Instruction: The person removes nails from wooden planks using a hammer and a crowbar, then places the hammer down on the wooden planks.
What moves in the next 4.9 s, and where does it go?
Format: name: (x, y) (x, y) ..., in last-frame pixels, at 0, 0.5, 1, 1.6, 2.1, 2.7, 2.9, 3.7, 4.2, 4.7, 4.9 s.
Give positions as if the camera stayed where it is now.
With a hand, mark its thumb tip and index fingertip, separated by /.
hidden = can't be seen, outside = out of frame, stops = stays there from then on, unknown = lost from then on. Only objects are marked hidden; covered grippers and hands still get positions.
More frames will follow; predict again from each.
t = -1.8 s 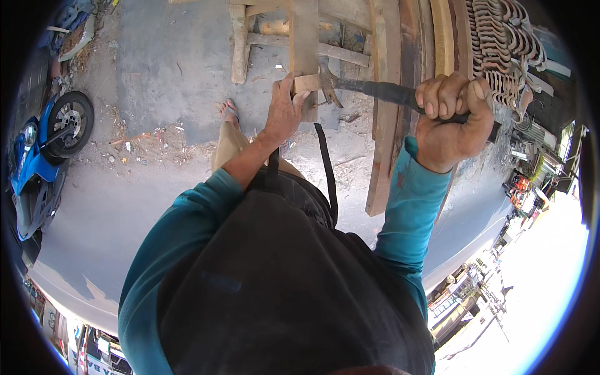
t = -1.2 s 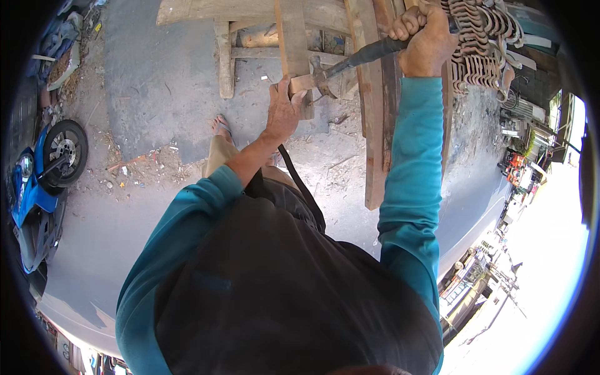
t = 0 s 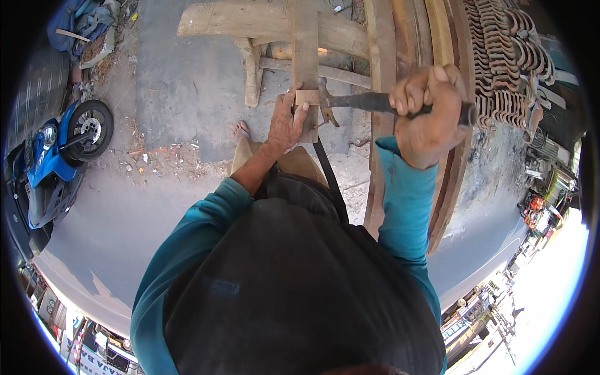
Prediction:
claw hammer with black handle: (384, 102) (373, 47) (426, 75) (320, 53) (279, 18) outside (243, 5) (216, 32) (206, 30) outside outside
small wooden block: (307, 97) (311, 96) (259, 110) (199, 95) (155, 87) (191, 14) (164, 53) hidden hidden outside outside
bent rusty nail: (321, 125) (329, 121) (325, 102) (302, 115) (178, 61) hidden hidden hidden hidden hidden hidden
left hand: (307, 105)/(299, 85) (311, 105)/(304, 85) (250, 94)/(259, 83) (283, 117)/(285, 128) (174, 45)/(180, 51) (215, 5)/(213, 6) (182, 51)/(180, 50) (137, 53)/(138, 51) outside outside outside
right hand: (438, 69)/(434, 94) outside (551, 60)/(536, 91) (473, 67)/(437, 89) (297, 32)/(293, 45) (240, 3)/(240, 12) (200, 13)/(205, 10) (191, 41)/(216, 44) (193, 24)/(208, 38) outside outside

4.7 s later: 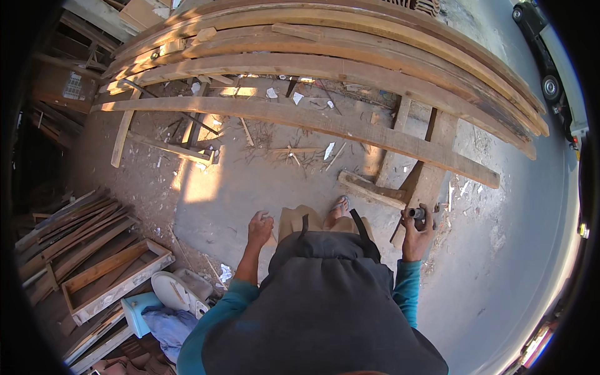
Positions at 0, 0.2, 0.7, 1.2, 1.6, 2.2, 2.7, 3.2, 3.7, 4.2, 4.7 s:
claw hammer with black handle: (413, 217) (417, 221) (443, 241) (378, 196) (403, 203) (338, 196) (348, 188) (387, 210) (377, 196) (403, 218) (394, 197)
small wooden block: (270, 236) (255, 181) (258, 59) (256, 55) stops
long narrow wooden plank: (286, 114) (286, 114) (286, 114) (286, 114) (287, 125) (288, 134) (283, 134) (276, 131) (279, 133) (281, 135) (275, 135)
left hand: (269, 218)/(267, 212) (246, 164)/(249, 166) (256, 54)/(252, 60) (297, 113)/(300, 96) (289, 139)/(288, 120) (285, 144)/(291, 128) (285, 144)/(289, 128) (287, 144)/(291, 127) (288, 143)/(291, 126) (287, 144)/(290, 128) (286, 147)/(292, 131)
right hand: (411, 214)/(419, 206) (426, 213)/(424, 207) (414, 220)/(430, 224) (352, 195)/(368, 198) (368, 187)/(370, 192) (325, 203)/(338, 211) (327, 198)/(334, 205) (363, 190)/(355, 203) (352, 191)/(355, 204) (372, 196)/(374, 209) (368, 179)/(360, 193)

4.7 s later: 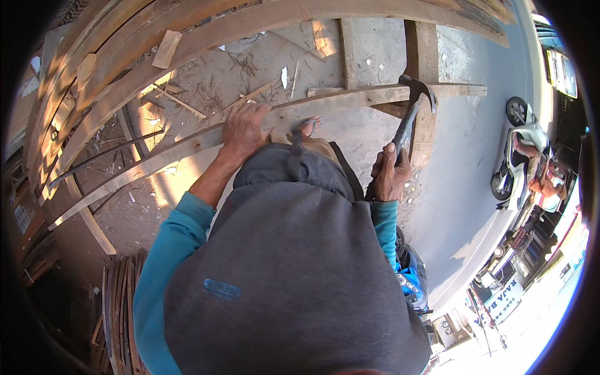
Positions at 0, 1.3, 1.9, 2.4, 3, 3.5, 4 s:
claw hammer with black handle: (404, 130) outside outside outside stops
long narrow wooden plank: (248, 122) (186, 146) (189, 148) (153, 158) (160, 158) stops
left hand: (271, 128)/(266, 108) (285, 129)/(282, 107) (282, 130)/(274, 109) (218, 148)/(213, 133) (207, 186)/(210, 171) (177, 197)/(177, 196) (194, 224)/(192, 219)
right hand: (392, 143)/(385, 153) outside (294, 11)/outside (281, 100)/(299, 82) (294, 111)/(319, 103) (272, 215)/(278, 216) (296, 204)/(297, 201)

